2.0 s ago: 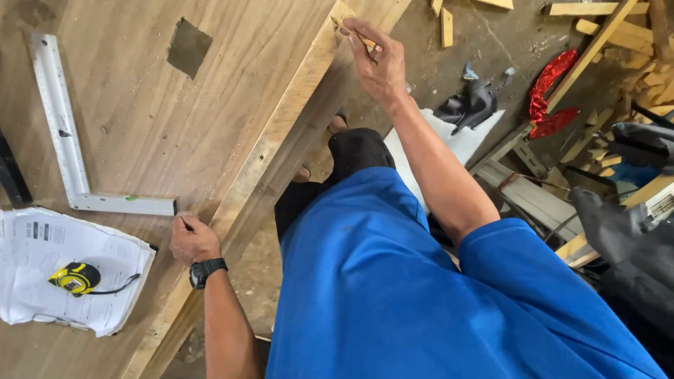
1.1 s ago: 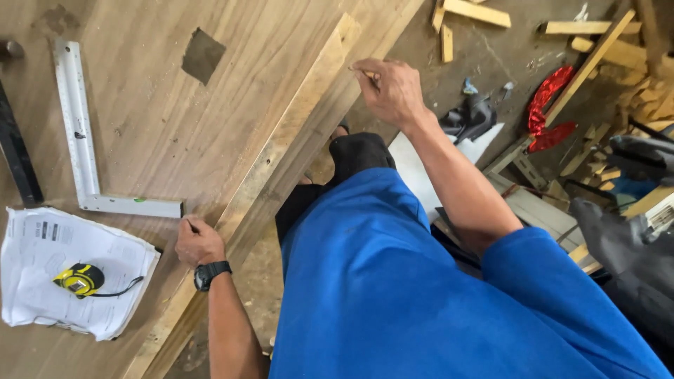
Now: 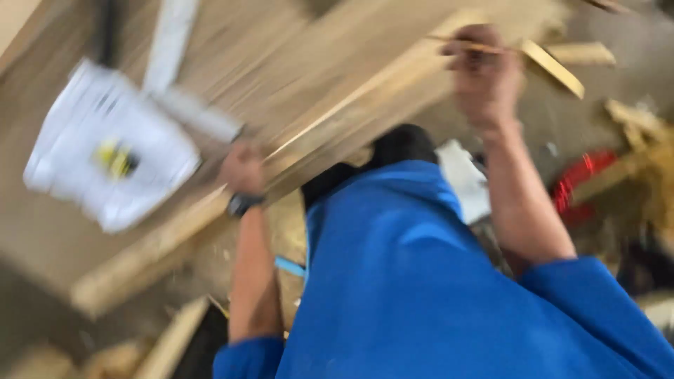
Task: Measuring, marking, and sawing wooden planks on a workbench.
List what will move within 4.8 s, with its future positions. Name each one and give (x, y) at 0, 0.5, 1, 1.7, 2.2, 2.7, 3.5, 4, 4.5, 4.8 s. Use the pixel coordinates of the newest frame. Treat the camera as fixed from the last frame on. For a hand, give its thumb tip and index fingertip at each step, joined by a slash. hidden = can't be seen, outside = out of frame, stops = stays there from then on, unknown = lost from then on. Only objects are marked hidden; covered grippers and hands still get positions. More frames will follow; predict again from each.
orange pencil: (474, 46) (131, 172) (111, 256) (128, 248) (121, 255) (128, 245) (127, 243) (95, 170) (364, 128) (378, 124)
wooden plank with angled ends: (284, 158) (244, 158) (240, 151) (240, 138) (238, 139) (241, 137) (244, 135) (244, 147) (212, 187) (224, 140)
left hand: (252, 149)/(248, 145) (247, 122)/(245, 118) (223, 131)/(231, 136) (228, 123)/(235, 129) (227, 123)/(233, 135) (229, 121)/(234, 130) (234, 118)/(238, 123) (255, 121)/(254, 114) (271, 158)/(260, 138) (229, 151)/(213, 131)
right hand: (461, 57)/(459, 36) (121, 190)/(125, 188) (109, 268)/(114, 266) (131, 254)/(121, 254) (114, 263)/(109, 265) (128, 256)/(127, 251) (119, 253)/(122, 250) (93, 182)/(105, 180) (355, 129)/(357, 139) (363, 129)/(367, 149)

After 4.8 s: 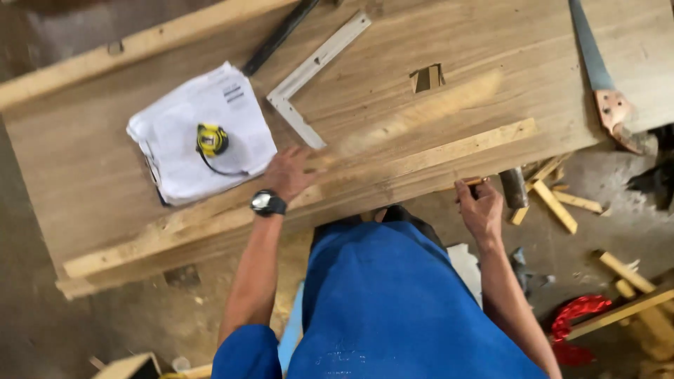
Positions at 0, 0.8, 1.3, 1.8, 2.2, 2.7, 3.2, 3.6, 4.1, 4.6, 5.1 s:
orange pencil: (472, 182) (306, 160) (286, 148) (286, 148) (286, 148) (286, 148) (286, 148) (286, 148) (286, 148) (286, 148) hidden
wooden plank with angled ends: (319, 163) (276, 143) (266, 138) (267, 85) stops
long square-ended wooden plank: (311, 194) (311, 194) (313, 200) (359, 181) (343, 184) (327, 192) (412, 163) (470, 134) (503, 122) (638, 69) (616, 86)
hand saw with orange handle: (600, 82) (600, 82) (600, 82) (600, 82) (600, 82) (670, 143) (643, 279) outside outside outside outside
left hand: (319, 173)/(313, 153) (271, 149)/(256, 132) (260, 139)/(245, 122) (374, 174)/(368, 179) (415, 173)/(408, 151) (452, 164)/(442, 146) (531, 144)/(517, 127) (586, 112)/(573, 95) (613, 101)/(603, 82) (647, 80)/(645, 62) (634, 87)/(639, 63)
right hand: (460, 181)/(458, 200) (298, 148)/(306, 162) (343, 162)/(349, 166) (502, 203)/(499, 207) (596, 141)/(622, 117) (601, 198)/(605, 206) (566, 296)/(563, 301) (615, 266)/(615, 270) (634, 261)/(634, 264) (670, 258)/(671, 262) outside

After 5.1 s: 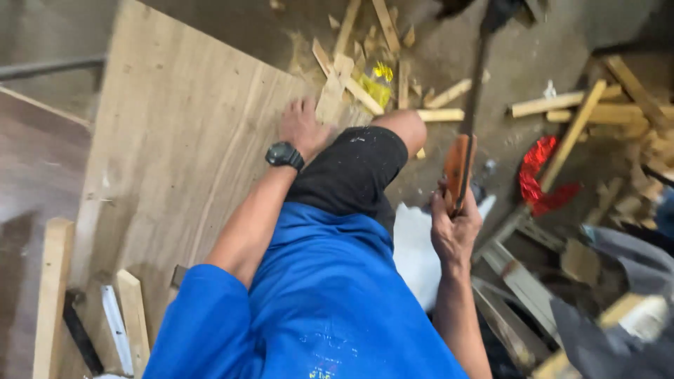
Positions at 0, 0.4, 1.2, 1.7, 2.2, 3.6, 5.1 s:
long square-ended wooden plank: (333, 93) (341, 66) (341, 65) (340, 64) (338, 72) (340, 70) (337, 59)
hand saw with orange handle: (467, 135) (353, 74) (330, 58) (349, 99) (343, 86) (325, 31) (344, 80)
left hand: (327, 124)/(311, 100) (331, 62)/(330, 77) (325, 57)/(326, 76) (324, 55)/(325, 79) (322, 61)/(327, 75) (322, 72)/(327, 77) (325, 66)/(319, 82)
right hand: (438, 194)/(441, 189) (385, 151)/(392, 132) (354, 123)/(361, 110) (370, 160)/(375, 142) (361, 145)/(366, 131) (345, 99)/(350, 90) (362, 150)/(367, 137)

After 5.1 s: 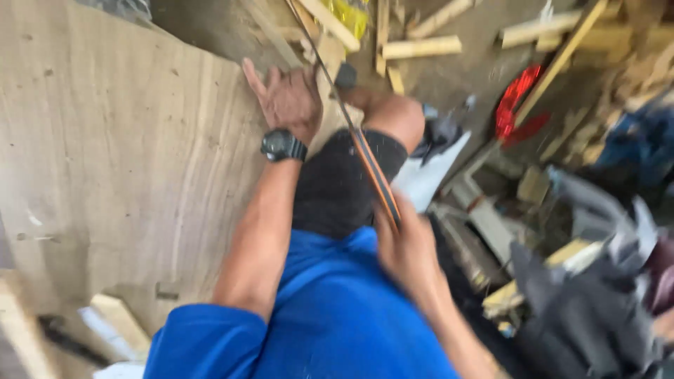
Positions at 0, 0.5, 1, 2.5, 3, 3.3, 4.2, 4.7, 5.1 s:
hand saw with orange handle: (353, 131) (367, 167) (322, 72) (317, 76) (342, 108) (366, 157) (362, 161) (370, 175) (368, 170)
right hand: (376, 213)/(379, 191) (386, 235)/(390, 209) (340, 127)/(343, 100) (337, 132)/(347, 123) (369, 180)/(371, 163) (388, 226)/(394, 198) (381, 229)/(389, 200) (384, 236)/(388, 219) (387, 231)/(388, 208)

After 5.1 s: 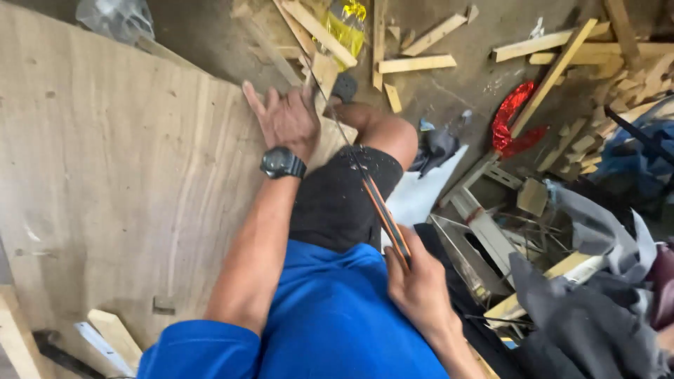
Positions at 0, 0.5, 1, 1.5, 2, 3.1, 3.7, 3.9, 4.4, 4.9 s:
long square-ended wooden plank: (323, 77) (319, 74) (325, 78) (319, 68) (325, 64) (322, 76) (321, 74) (330, 86) (317, 62) (322, 73)
hand saw with orange handle: (363, 175) (359, 163) (325, 100) (339, 119) (361, 157) (371, 179) (354, 154) (325, 97) (333, 105) (357, 154)
left hand: (306, 86)/(302, 100) (305, 83)/(301, 102) (309, 91)/(311, 87) (305, 92)/(304, 102) (305, 85)/(303, 98) (306, 85)/(302, 96) (308, 91)/(303, 100) (318, 87)/(308, 100) (307, 86)/(299, 97) (301, 90)/(300, 101)
right hand: (384, 235)/(385, 212) (375, 223)/(380, 209) (353, 168)/(352, 146) (365, 193)/(369, 176) (381, 223)/(380, 205) (401, 251)/(401, 222) (379, 212)/(381, 199) (347, 166)/(353, 153) (356, 191)/(363, 170) (379, 226)/(379, 205)

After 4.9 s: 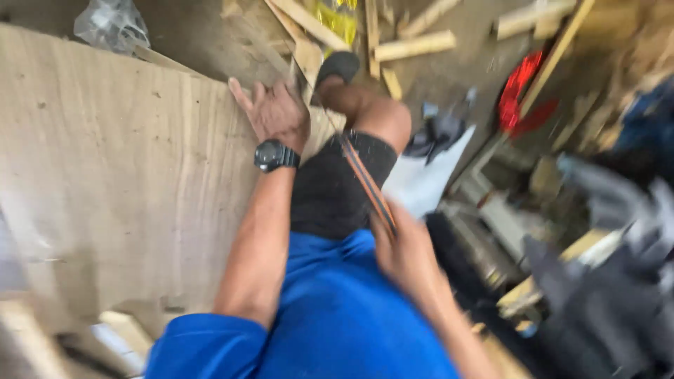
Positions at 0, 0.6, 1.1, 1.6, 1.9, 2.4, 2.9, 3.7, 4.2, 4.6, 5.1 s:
hand saw with orange handle: (343, 141) (337, 132) (319, 106) (305, 74) (309, 95) (307, 82) (319, 109) (297, 81) (294, 74) (349, 165) (346, 158)
right hand: (369, 214)/(369, 193) (352, 189)/(359, 173) (341, 172)/(347, 159) (329, 149)/(337, 139) (332, 155)/(337, 127) (331, 156)/(342, 140) (347, 188)/(354, 178) (323, 142)/(329, 132) (318, 128)/(329, 119) (371, 231)/(374, 205) (368, 222)/(371, 204)

